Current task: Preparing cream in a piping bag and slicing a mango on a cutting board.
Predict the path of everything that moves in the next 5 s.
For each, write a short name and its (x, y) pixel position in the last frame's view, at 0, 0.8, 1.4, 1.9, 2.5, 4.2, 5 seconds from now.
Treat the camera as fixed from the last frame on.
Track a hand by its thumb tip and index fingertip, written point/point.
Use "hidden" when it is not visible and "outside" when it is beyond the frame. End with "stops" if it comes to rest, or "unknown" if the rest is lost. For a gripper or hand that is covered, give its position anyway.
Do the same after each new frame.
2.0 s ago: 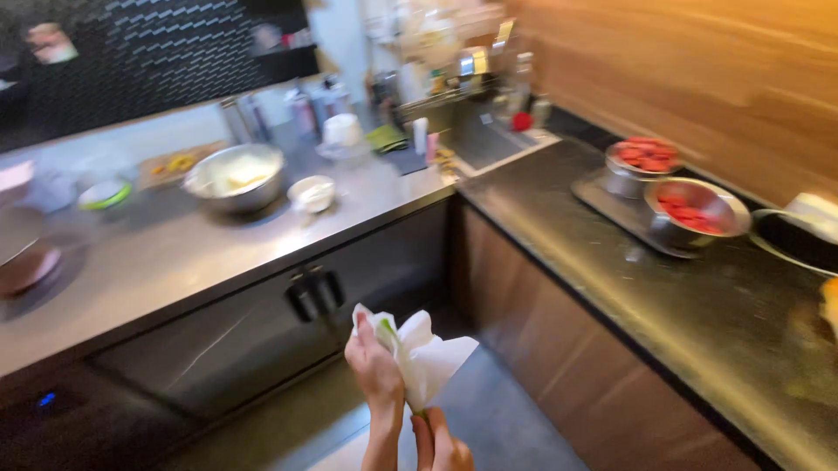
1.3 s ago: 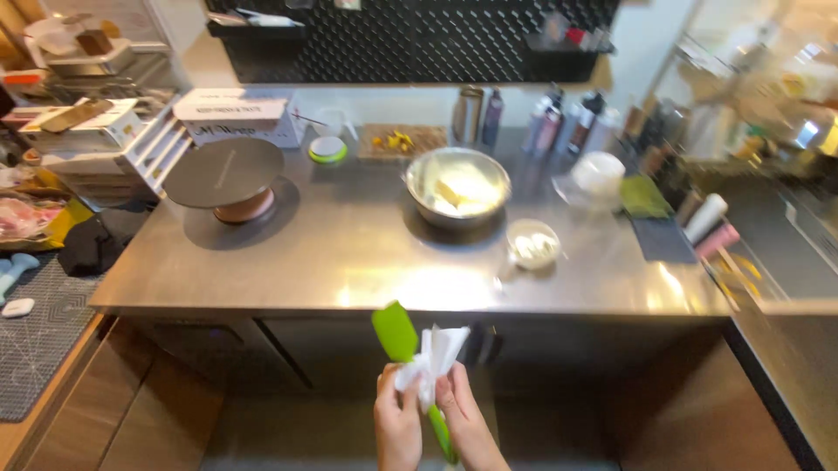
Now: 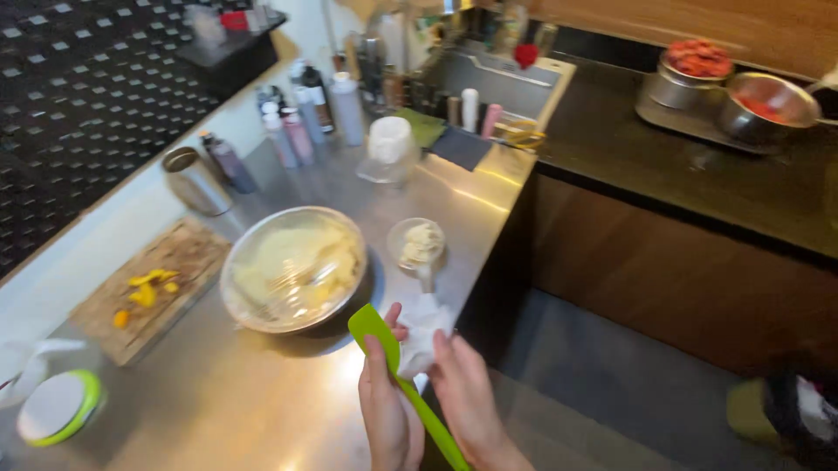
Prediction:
green silicone spatula: (406, 386) outside outside outside (835, 348) (443, 167) (404, 229)
white paper towel: (423, 334) outside outside outside hidden hidden hidden
white handled cup of cream: (416, 245) (416, 245) (416, 245) (416, 245) (416, 245) (403, 292) (387, 274)
left hand: (367, 342)/(390, 319) outside outside outside outside (471, 325)/(451, 328) (421, 313)/(397, 315)
right hand: (446, 340)/(423, 334) outside outside outside (796, 343)/(777, 366) (475, 169)/(459, 170) (430, 221)/(419, 209)

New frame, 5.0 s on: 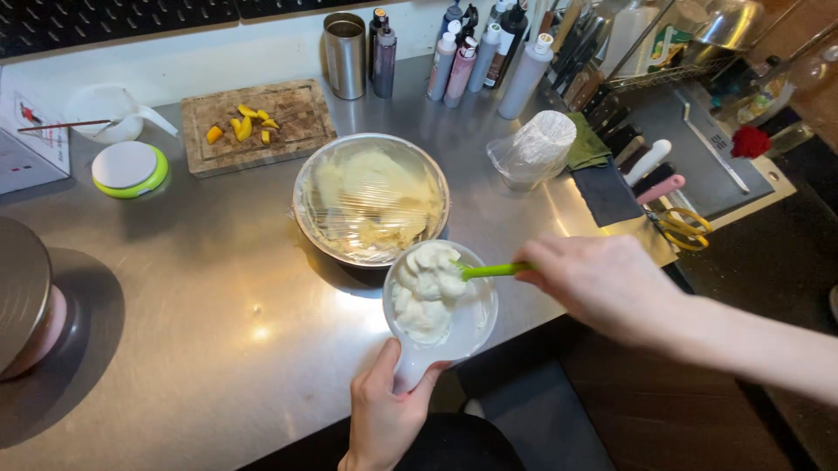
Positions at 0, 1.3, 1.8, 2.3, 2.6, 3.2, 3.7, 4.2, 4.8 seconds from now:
green silicone spatula: (491, 271) (576, 319) (575, 262) (576, 284) (576, 287) (563, 288) (622, 279) (614, 283) (567, 283)
white handled cup of cream: (440, 301) (525, 277) (535, 290) (527, 289) (541, 317) (518, 277) (528, 292) (586, 311) (523, 278)
left hand: (444, 363)/(419, 346) (488, 352)/(492, 337) (524, 353)/(507, 329) (515, 342)/(502, 314) (514, 363)/(498, 345) (513, 331)/(488, 324) (522, 343)/(498, 332) (578, 355)/(557, 338) (529, 318)/(512, 309)
right hand: (525, 285)/(524, 262) (610, 327)/(592, 320) (622, 269)/(602, 252) (617, 285)/(594, 266) (616, 298)/(577, 271) (597, 299)/(595, 326) (674, 286)/(647, 265) (657, 292)/(633, 275) (608, 299)/(592, 274)

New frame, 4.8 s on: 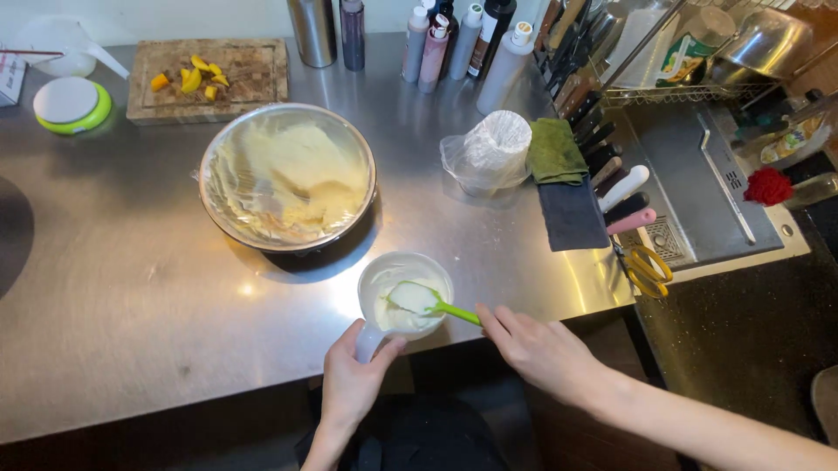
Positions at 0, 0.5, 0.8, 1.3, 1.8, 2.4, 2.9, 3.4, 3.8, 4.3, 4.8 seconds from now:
green silicone spatula: (456, 311) (472, 296) (496, 361) (440, 301) (422, 284) (432, 265) (304, 234) (324, 231) (307, 237) (309, 250) (300, 272)
white handled cup of cream: (406, 296) (403, 270) (400, 268) (400, 261) stops
large steel bowl of cream: (288, 178) (288, 178) (288, 178) (288, 178) (288, 178) (288, 178) (288, 178) (274, 178) (265, 176) (265, 176) (282, 197)
clear plastic wrap sheet: (288, 175) (288, 175) (288, 175) (288, 175) (286, 183) (271, 176) (247, 162) (279, 165) (279, 165) (275, 158) (287, 176)
left hand: (400, 341)/(391, 327) (388, 310)/(379, 289) (386, 301)/(380, 286) (287, 264)/(309, 254) (309, 262)/(319, 257) (290, 225)/(288, 230) (127, 116)/(146, 114) (214, 226)/(211, 210) (199, 214)/(196, 202) (198, 162)/(204, 152) (218, 157)/(224, 157)
right hand: (495, 339)/(485, 307) (487, 305)/(465, 322) (499, 369)/(488, 384) (429, 319)/(413, 319) (417, 304)/(399, 304) (443, 294)/(442, 279) (299, 247)/(284, 229) (306, 232)/(305, 224) (280, 222)/(288, 220) (284, 237)/(293, 232) (288, 267)/(286, 253)

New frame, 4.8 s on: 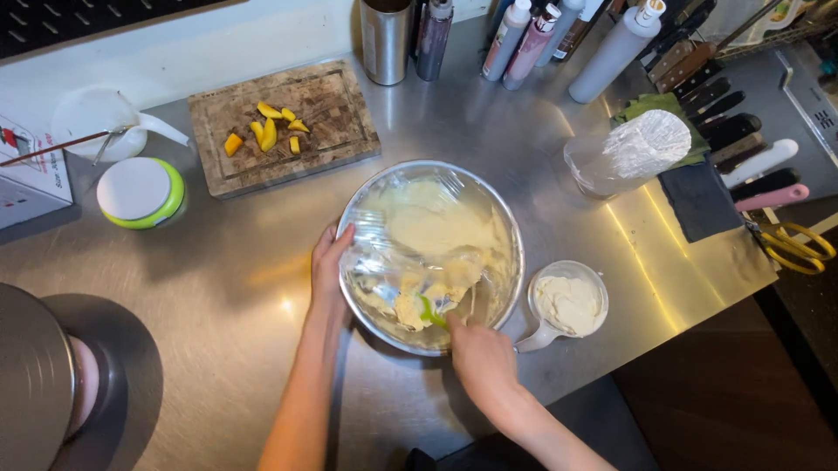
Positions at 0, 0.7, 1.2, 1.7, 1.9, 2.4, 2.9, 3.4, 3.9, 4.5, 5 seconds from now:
green silicone spatula: (439, 321) (399, 362) (609, 341) (574, 292) (598, 300) (598, 300) (598, 300) (598, 300) (598, 300) (598, 300) (590, 301)
large steel bowl of cream: (431, 258) (440, 290) (404, 286) (404, 290) (419, 309) (419, 309) (419, 309) (419, 309) (412, 321) (410, 313) (371, 283)
clear plastic wrap sheet: (427, 232) (442, 256) (394, 263) (399, 273) (431, 287) (426, 305) (412, 312) (416, 318) (410, 316) (410, 309) (371, 281)
left hand: (349, 227)/(353, 225) (372, 335)/(359, 363) (330, 329)/(322, 300) (326, 361)/(338, 338) (380, 370)/(363, 360) (396, 416)/(401, 402) (328, 417)/(344, 399) (353, 417)/(361, 417) (345, 389)/(351, 389) (319, 377)/(329, 371) (485, 387)/(486, 381)
right hand: (464, 336)/(454, 319) (454, 382)/(444, 372) (661, 384)/(645, 371) (613, 307)/(614, 287) (533, 291)/(520, 276) (536, 332)/(536, 324) (514, 367)/(502, 360) (515, 366)/(510, 372) (497, 351)/(485, 347) (512, 309)/(490, 304) (587, 342)/(600, 310)

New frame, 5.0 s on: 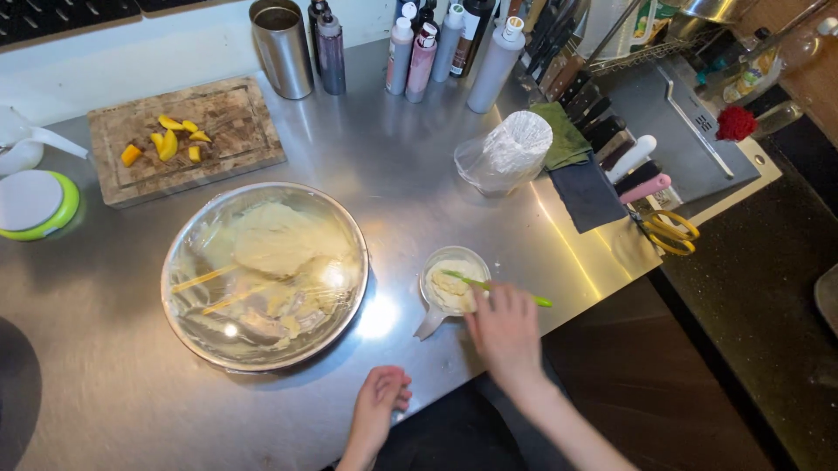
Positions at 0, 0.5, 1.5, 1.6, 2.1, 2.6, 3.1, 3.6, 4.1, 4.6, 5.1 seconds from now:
green silicone spatula: (490, 287) (510, 240) (483, 191) (472, 228) (456, 209) (488, 204) (532, 197) (560, 264) (558, 257) (515, 231) (489, 211)
white handled cup of cream: (454, 281) (470, 260) (459, 222) (437, 217) (446, 230) (466, 239) (494, 241) (520, 255) (519, 267) (501, 254) (468, 251)
left hand: (397, 378)/(400, 374) (483, 312)/(472, 304) (496, 268)/(478, 271) (478, 263)/(459, 262) (459, 287)/(436, 283) (476, 296)/(456, 286) (511, 298)/(491, 290) (544, 322)/(542, 324) (563, 316)/(539, 326) (526, 314)/(504, 317) (472, 312)/(455, 297)
right hand: (470, 317)/(477, 285) (566, 249)/(557, 234) (548, 201)/(527, 186) (539, 214)/(524, 196) (515, 223)/(508, 204) (549, 223)/(535, 205) (613, 213)/(593, 191) (628, 260)/(626, 254) (642, 244)/(617, 231) (606, 237)/(581, 223) (572, 206)/(535, 189)

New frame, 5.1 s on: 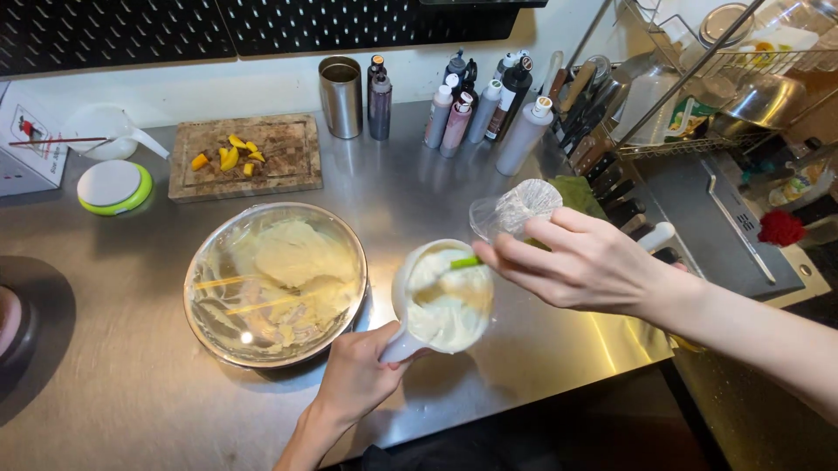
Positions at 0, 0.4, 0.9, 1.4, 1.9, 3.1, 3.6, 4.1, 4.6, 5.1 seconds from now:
green silicone spatula: (469, 262) (470, 293) (520, 228) (547, 251) (491, 277) (526, 291) (572, 276) (588, 311) (574, 262) (542, 260)
white handled cup of cream: (443, 296) (427, 273) (486, 282) (493, 275) (453, 266) (468, 262) (517, 289) (526, 275) (455, 261) (491, 256)
left hand: (426, 351)/(413, 334) (401, 344)/(392, 341) (469, 342)/(462, 324) (504, 338)/(489, 332) (470, 318)/(451, 314) (442, 334)/(439, 326) (519, 343)/(502, 329) (518, 346)/(514, 345) (471, 309)/(458, 319) (483, 314)/(467, 300)
right hand: (521, 266)/(484, 244) (495, 315)/(488, 334) (577, 221)/(553, 198) (575, 249)/(569, 238) (544, 259)/(511, 242) (550, 304)/(546, 291) (616, 289)/(608, 266) (620, 313)/(615, 325) (620, 255)/(608, 292) (599, 262)/(572, 236)

